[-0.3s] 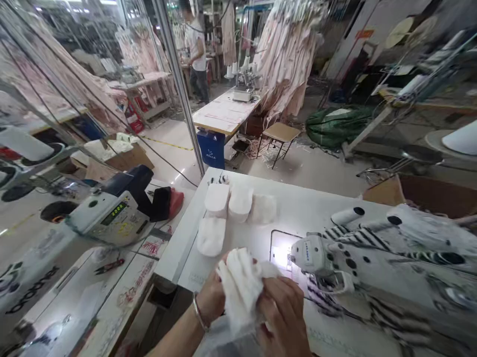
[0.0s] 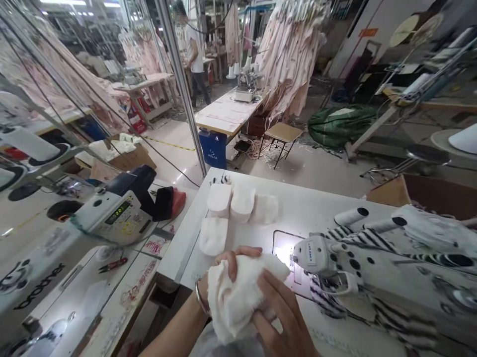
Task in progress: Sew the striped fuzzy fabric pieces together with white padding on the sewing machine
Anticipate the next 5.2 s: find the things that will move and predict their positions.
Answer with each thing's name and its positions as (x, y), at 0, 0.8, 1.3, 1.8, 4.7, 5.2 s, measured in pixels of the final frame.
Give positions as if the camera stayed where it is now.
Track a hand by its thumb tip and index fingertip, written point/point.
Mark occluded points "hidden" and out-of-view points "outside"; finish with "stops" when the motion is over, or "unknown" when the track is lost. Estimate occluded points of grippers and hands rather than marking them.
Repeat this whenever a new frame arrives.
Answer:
crumpled white padding bunch: (240, 293) (232, 276) (226, 287) (228, 279) hidden hidden
left hand: (226, 301)/(231, 281) (233, 253)/(240, 252) (231, 269)/(241, 269) (234, 275)/(244, 272) unknown
right hand: (261, 307)/(252, 313) (251, 303)/(250, 276) (276, 279)/(270, 258) (236, 300)/(237, 263) unknown

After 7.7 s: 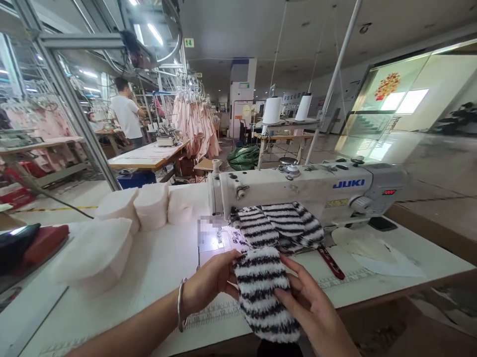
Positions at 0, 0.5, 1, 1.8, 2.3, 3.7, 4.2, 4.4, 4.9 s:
striped fuzzy fabric piece: (265, 295) (266, 295) (261, 288) (255, 296) (255, 302) (245, 299) (240, 304) (247, 313) (237, 307)
striped fuzzy fabric piece: (256, 226) (256, 226) (256, 226) (256, 226) (255, 229) (271, 225) (272, 251) (273, 265) (250, 276)
left hand: (240, 255)/(250, 269) (255, 282)/(251, 270) (252, 279)/(253, 278) (256, 291)/(256, 279) (258, 318)/(265, 307) (248, 292)/(251, 283) (243, 265)/(257, 280) (244, 273)/(254, 281) (237, 269)/(252, 274)
right hand: (278, 281)/(276, 255) (287, 277)/(282, 257) (280, 281)/(278, 265) (287, 264)/(280, 256) (266, 247)/(252, 229) (281, 234)/(278, 221) unknown

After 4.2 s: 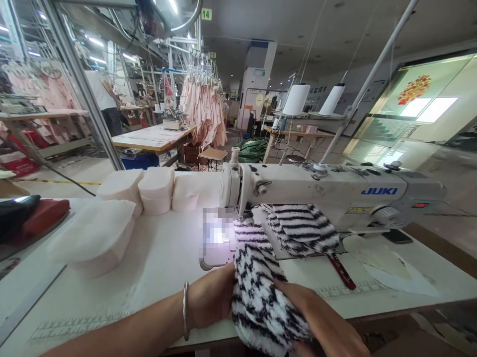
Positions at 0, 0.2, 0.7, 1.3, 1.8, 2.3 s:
striped fuzzy fabric piece: (250, 307) (256, 318) (245, 310) hidden hidden hidden
striped fuzzy fabric piece: (293, 258) (294, 274) (265, 283) (266, 306) (268, 282) (282, 243)
left hand: (254, 266)/(267, 283) (254, 275)/(262, 283) (245, 267)/(262, 276) (257, 308)/(269, 299) (260, 269)/(267, 272) (280, 239)/(269, 232)

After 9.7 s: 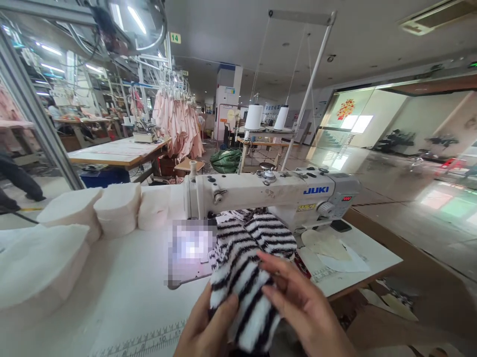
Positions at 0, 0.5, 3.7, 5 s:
striped fuzzy fabric piece: (243, 293) (243, 244) hidden (245, 230)
flat white padding piece: hidden hidden (108, 269) (182, 276)
right hand: (266, 286)/(258, 255) (260, 238)/(251, 231) unknown

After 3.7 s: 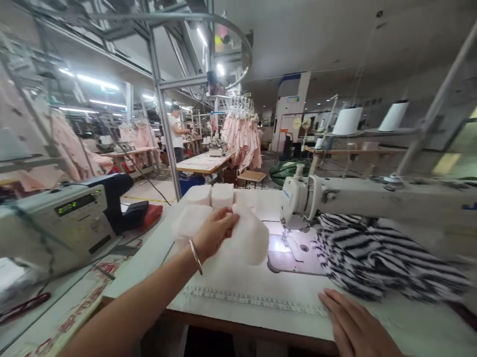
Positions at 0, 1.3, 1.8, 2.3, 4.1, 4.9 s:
striped fuzzy fabric piece: hidden (359, 242) (327, 291) (298, 281) (283, 276) (287, 259)
flat white padding piece: (247, 236) (298, 262) (292, 258) hidden hidden hidden
left hand: (240, 218)/(239, 220) (291, 279)/(307, 264) (338, 290)/(345, 300) (300, 267)/(304, 275) (276, 249)/(277, 248) (281, 250)/(296, 245)

